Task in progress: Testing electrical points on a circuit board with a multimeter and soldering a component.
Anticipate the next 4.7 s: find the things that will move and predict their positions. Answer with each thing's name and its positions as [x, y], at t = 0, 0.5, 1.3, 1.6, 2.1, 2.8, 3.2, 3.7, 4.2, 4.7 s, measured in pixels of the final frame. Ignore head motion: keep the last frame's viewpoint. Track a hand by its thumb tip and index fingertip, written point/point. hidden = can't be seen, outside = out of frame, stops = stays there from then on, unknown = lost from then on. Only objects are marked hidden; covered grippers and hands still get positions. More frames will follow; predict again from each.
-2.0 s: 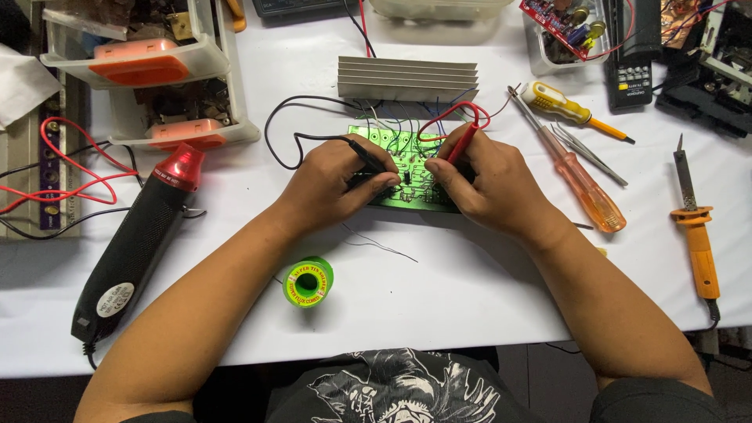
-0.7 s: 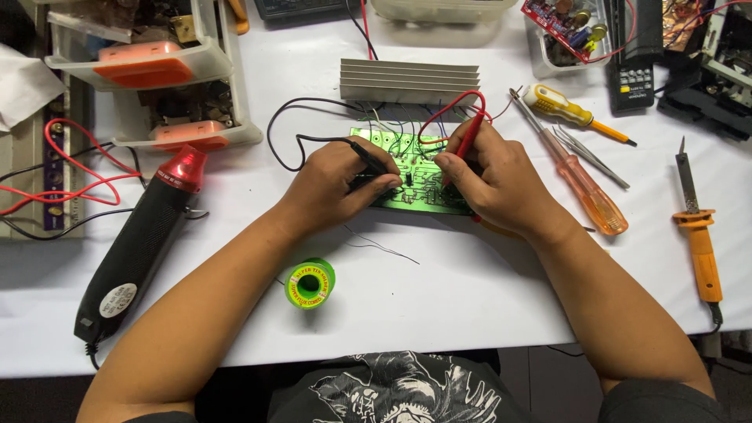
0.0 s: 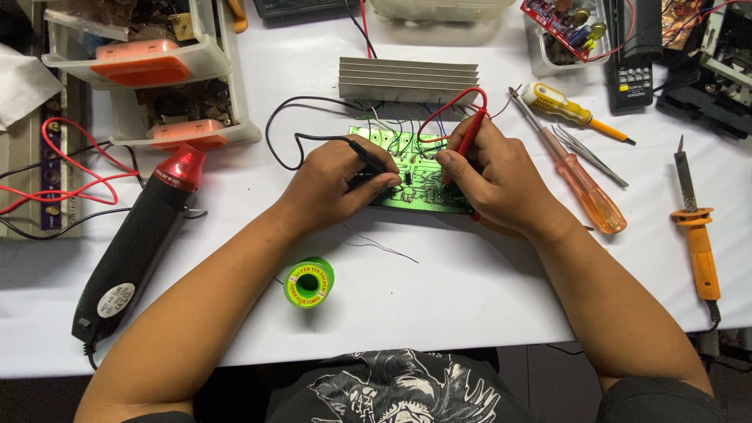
red multimeter probe: [466, 142] [466, 142] [463, 142] [463, 141] [464, 142] [462, 141] [481, 135] [471, 137] stops

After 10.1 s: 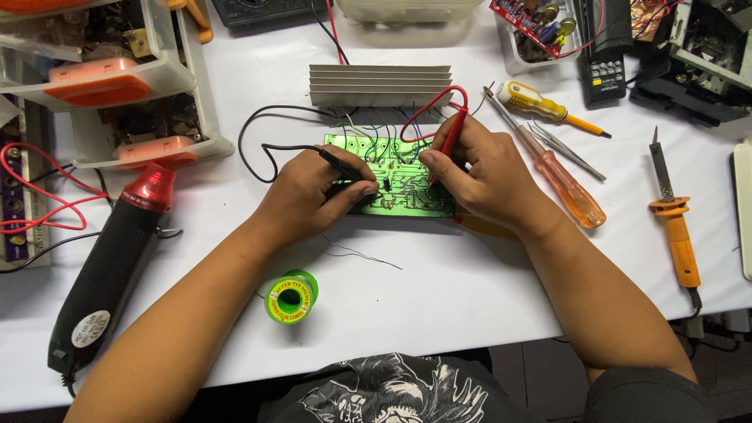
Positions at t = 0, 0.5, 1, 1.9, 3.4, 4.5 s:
red multimeter probe: [452, 136] [446, 139] [443, 141] [457, 128] [448, 133] [575, 147]
left hand: [372, 185]/[369, 181] [371, 184]/[368, 177] [371, 184]/[367, 180] [371, 185]/[367, 180] [372, 184]/[369, 179] [370, 202]/[378, 179]
right hand: [425, 152]/[430, 152] [428, 156]/[436, 152] [426, 160]/[434, 155] [428, 145]/[434, 143] [420, 150]/[426, 145] [556, 153]/[533, 137]

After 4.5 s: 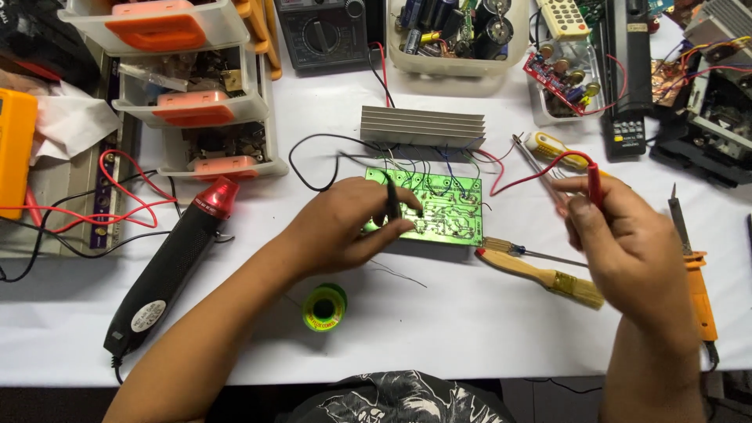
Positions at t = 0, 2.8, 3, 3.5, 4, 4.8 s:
red multimeter probe: [595, 195] [558, 238] stops
black multimeter probe: [392, 200] [306, 165] [332, 190] [331, 195] stops
thin solder wire strand: [389, 270] [389, 270] [389, 270] [389, 270] [389, 270] [390, 288]
left hand: [409, 226]/[417, 207] [295, 200]/[298, 206] [326, 195]/[308, 209] [379, 228]/[381, 216] [340, 204]/[343, 194] [372, 260]/[388, 253]
right hand: [577, 198]/[557, 182] outside [521, 397]/[521, 375] [630, 263]/[611, 264] [706, 256]/[686, 248] [640, 230]/[655, 217]

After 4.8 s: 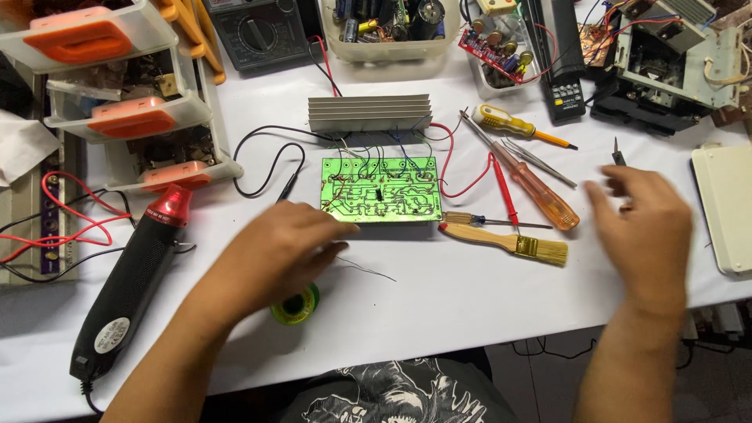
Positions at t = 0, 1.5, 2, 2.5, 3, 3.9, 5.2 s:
orange-handled soldering iron: [623, 168] [637, 84] [499, 147] [499, 149] [494, 160] [485, 166] [492, 163]
thin solder wire strand: [353, 264] [336, 174] [342, 176] [359, 172] [370, 181] stops
left hand: [337, 244]/[351, 234] [325, 183]/[323, 182] [331, 185]/[330, 182] [346, 173]/[345, 172] [354, 185]/[353, 181] stops
right hand: [590, 185]/[601, 170] [628, 109]/[627, 83] [514, 148]/[507, 144] [516, 151]/[506, 146] [510, 160]/[498, 158] [505, 161]/[488, 163] [512, 160]/[496, 161]

